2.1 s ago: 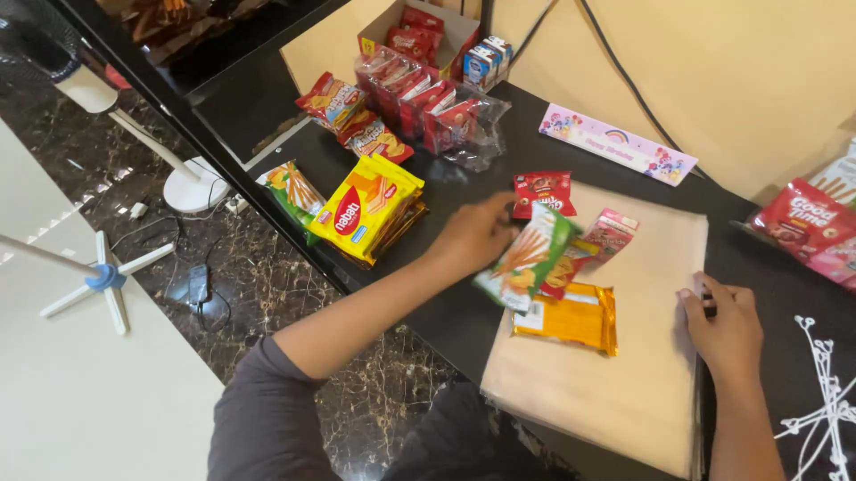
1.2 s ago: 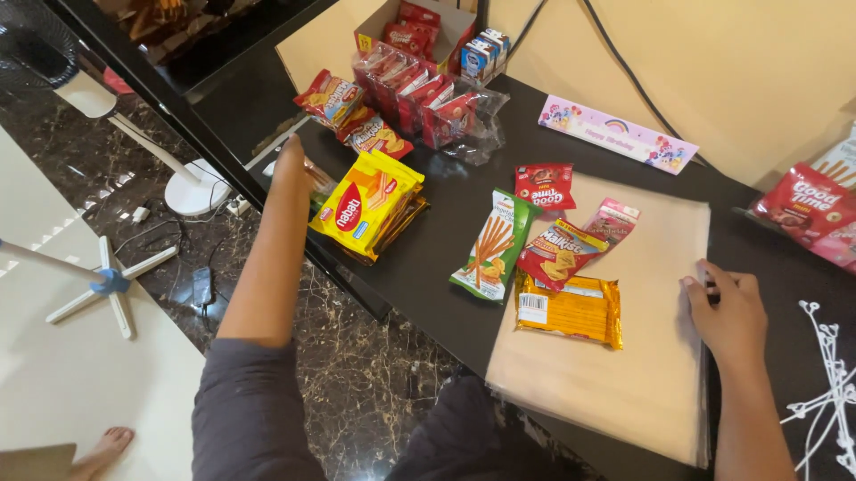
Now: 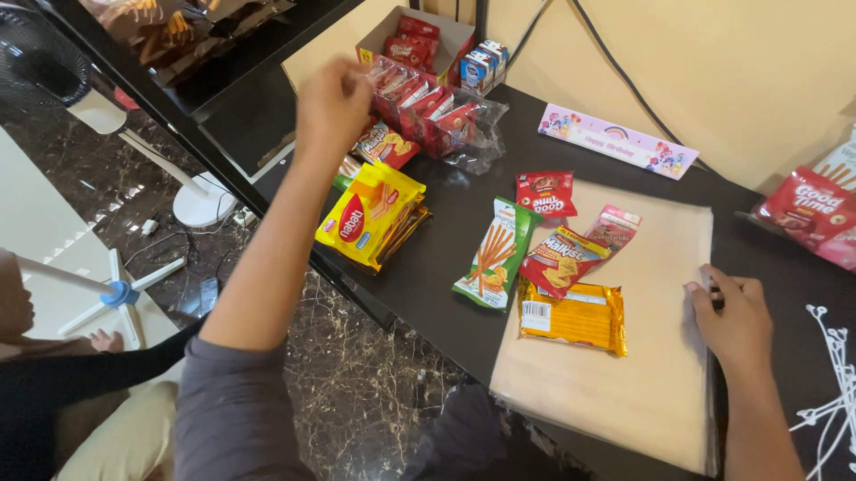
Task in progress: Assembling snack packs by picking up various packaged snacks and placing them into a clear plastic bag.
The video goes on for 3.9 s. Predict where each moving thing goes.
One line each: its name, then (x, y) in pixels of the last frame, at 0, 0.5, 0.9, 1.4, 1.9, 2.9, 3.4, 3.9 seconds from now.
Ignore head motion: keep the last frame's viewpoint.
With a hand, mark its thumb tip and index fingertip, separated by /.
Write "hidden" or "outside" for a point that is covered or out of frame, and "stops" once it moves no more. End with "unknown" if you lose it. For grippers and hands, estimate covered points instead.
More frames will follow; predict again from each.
brown Twister packet: hidden hidden hidden (548, 210) (546, 234) (576, 243) (586, 227) (586, 227)
left hand: (368, 80)/(369, 72) (341, 13)/outside outside (534, 243)/(542, 240) (525, 261)/(518, 213) (550, 229)/(550, 218) (501, 146)/(446, 119) (473, 143)/(463, 117)
right hand: (697, 286)/(704, 271) (696, 286)/(703, 270) (696, 285)/(704, 269) (693, 286)/(700, 269) (694, 284)/(701, 267) (727, 300)/(725, 279) (741, 245)/(737, 224) (507, 150)/(488, 132)

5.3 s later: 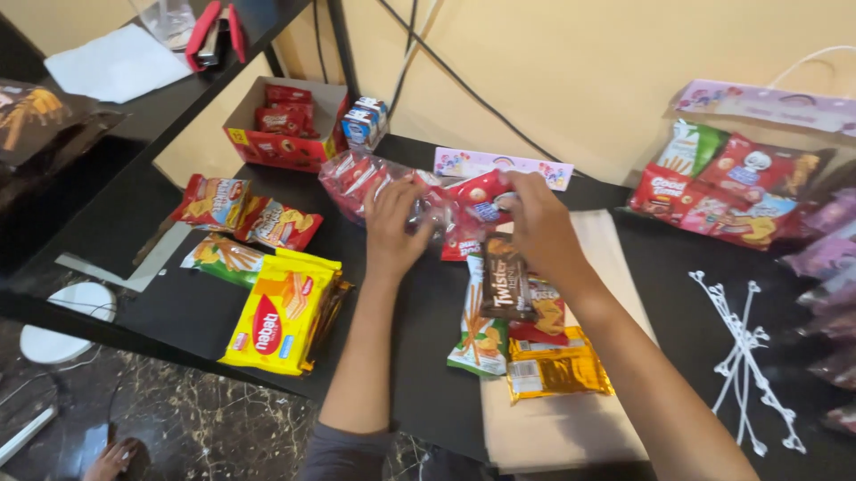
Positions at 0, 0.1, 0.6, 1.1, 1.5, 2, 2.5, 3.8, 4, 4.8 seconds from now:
clear multipack bag of red Hello Panda packets: (381, 194) (399, 198) (521, 262) (609, 285) (610, 260) (604, 265) (613, 260) (640, 248) (644, 246) (576, 282)
red Hello Panda packet: (481, 198) (506, 206) (621, 271) (711, 324) (696, 335) (702, 366) (723, 378) (713, 372) (716, 371) (713, 419)
left hand: (436, 215)/(424, 191) (441, 213)/(436, 202) (553, 270)/(573, 244) (593, 306)/(640, 314) (608, 311)/(666, 291) (674, 332)/(669, 334) (678, 340)/(660, 349) (687, 317)/(669, 327) (688, 317)/(679, 325) (664, 402)/(616, 382)
right hand: (502, 199)/(501, 179) (531, 206)/(534, 185) (637, 271)/(630, 252) (713, 317)/(699, 291) (698, 297)/(676, 295) (693, 325)/(686, 336) (697, 335)/(704, 358) (696, 314)/(692, 335) (709, 312)/(693, 332) (667, 411)/(684, 399)

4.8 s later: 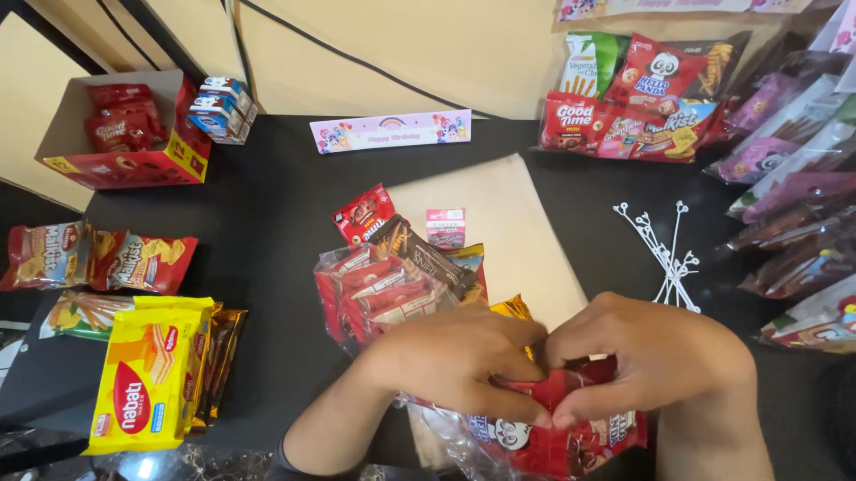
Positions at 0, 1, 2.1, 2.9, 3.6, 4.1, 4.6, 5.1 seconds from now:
red Hello Panda packet: (602, 421) (595, 428) (591, 395) (590, 410) (561, 357) (585, 374) (587, 373) (588, 358)
left hand: (543, 418)/(499, 394) (546, 411)/(498, 388) (531, 387)/(492, 369) (535, 412)/(532, 402) (526, 359)/(506, 366) (536, 397)/(535, 399) (543, 408)/(545, 397) (534, 387)/(530, 375)
right hand: (551, 424)/(576, 397) (556, 411)/(601, 389) (542, 406)/(579, 376) (557, 415)/(549, 406) (543, 366)/(573, 373) (545, 405)/(560, 411) (558, 409)/(556, 415) (558, 390)/(549, 390)

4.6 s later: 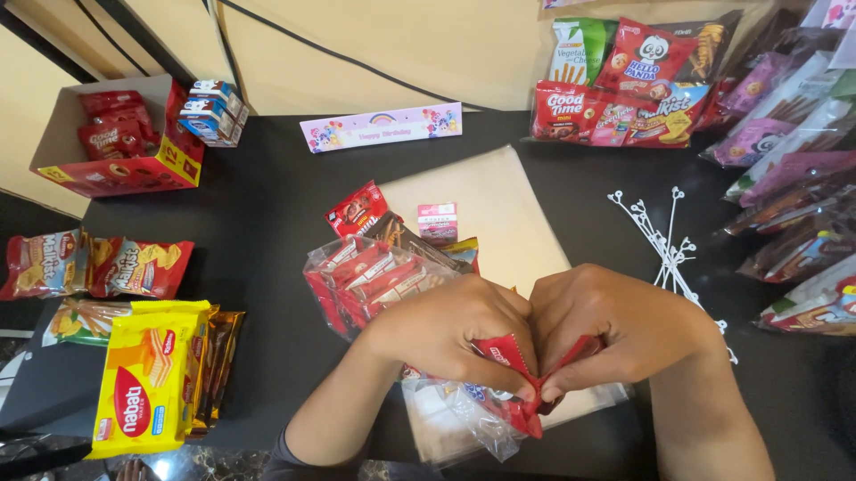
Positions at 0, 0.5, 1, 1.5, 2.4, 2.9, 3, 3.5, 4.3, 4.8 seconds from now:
clear multipack bag of red Hello Panda packets: (391, 297) (386, 297) (380, 305) (378, 307) (378, 310) (379, 309) (379, 309) (381, 310) (379, 312) (377, 316)
red Hello Panda packet: (572, 361) (572, 346) (490, 202) (468, 211) (546, 215) (556, 192) (546, 192) (549, 197) (577, 186) (603, 177)
left hand: (530, 397)/(533, 386) (520, 376)/(517, 364) (477, 287)/(480, 271) (478, 277)/(479, 264) (510, 280)/(499, 271) (509, 280)/(510, 268) (509, 280)/(512, 266) (510, 276)/(515, 260) (500, 280)/(505, 266) (498, 279)/(502, 262)
right hand: (543, 397)/(544, 404) (543, 379)/(535, 379) (548, 283)/(543, 291) (523, 265)/(496, 268) (503, 261)/(514, 218) (521, 242)/(511, 212) (508, 246)/(507, 201) (501, 256)/(517, 194) (510, 244)/(522, 198) (533, 218)/(543, 206)

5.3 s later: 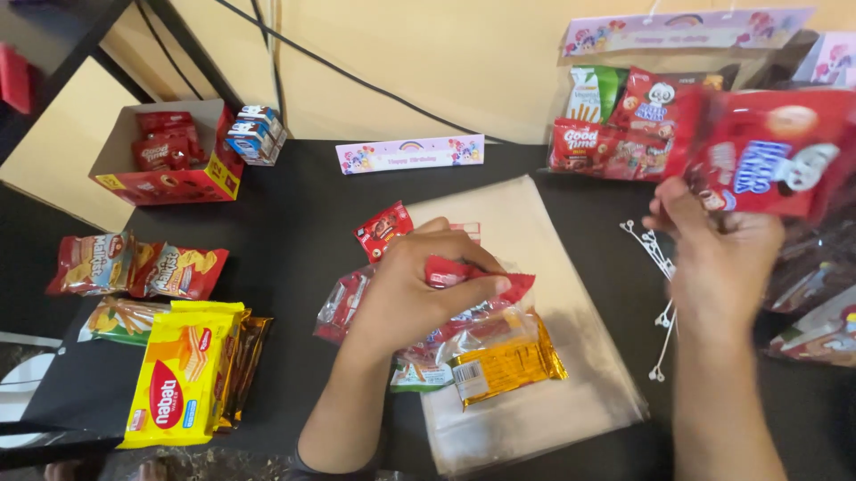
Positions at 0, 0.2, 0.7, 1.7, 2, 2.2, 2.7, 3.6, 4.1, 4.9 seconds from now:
clear multipack bag of red Hello Panda packets: (408, 318) (400, 317) (385, 313) (390, 308) (364, 315) (363, 305) (331, 263) (223, 213) (232, 218) (232, 218)
red Hello Panda packet: (762, 154) (615, 191) (554, 262) (554, 262) (554, 262) (554, 262) hidden hidden (529, 269) (542, 252)
left hand: (501, 280)/(501, 279) (491, 272)/(484, 251) (517, 279)/(499, 262) (542, 287)/(541, 259) (527, 274)/(532, 246) (561, 329)/(571, 283) (489, 346)/(486, 320) (440, 315)/(437, 277) (442, 252)/(430, 226) (441, 253)/(428, 217)
right hand: (668, 180)/(675, 195) (622, 260)/(628, 214) (504, 343)/(528, 283) (473, 349)/(467, 341) (478, 339)/(533, 212) (435, 313)/(470, 206) (351, 232)/(362, 196) (311, 236)/(322, 178) (551, 275)/(541, 234) (555, 292)/(586, 219)

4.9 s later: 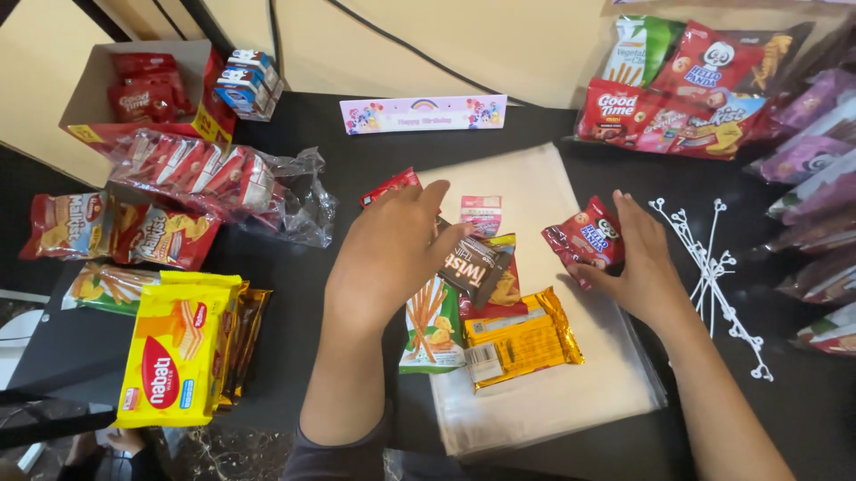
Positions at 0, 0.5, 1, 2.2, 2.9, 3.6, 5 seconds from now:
brown Twister packet: (465, 263) (465, 263) (465, 263) (465, 263) (445, 247) (601, 215) (629, 243)
red Hello Panda packet: (586, 240) (592, 237) (651, 230) (651, 230) (651, 230) (651, 230) hidden
red Good Time cookie packet: (391, 188) (391, 188) (391, 188) (412, 189) (413, 194) (414, 185) (554, 224)
small pink milk carton: (480, 215) (480, 215) (480, 215) (650, 158) stops
red Malkist cracker packet: (498, 281) (498, 281) (498, 281) (498, 281) (489, 261) (650, 190) (758, 189)
left hand: (459, 232)/(444, 190) (460, 232)/(445, 189) (458, 234)/(438, 189) (421, 192)/(399, 182) (399, 196)/(402, 178) (407, 150)/(390, 175) (542, 174)/(547, 197)
right hand: (575, 274)/(616, 195) (574, 281)/(622, 198) (547, 262)/(570, 201) (641, 167)/(668, 121) (469, 273)/(486, 210) (634, 208)/(645, 179) (595, 200)/(597, 177)

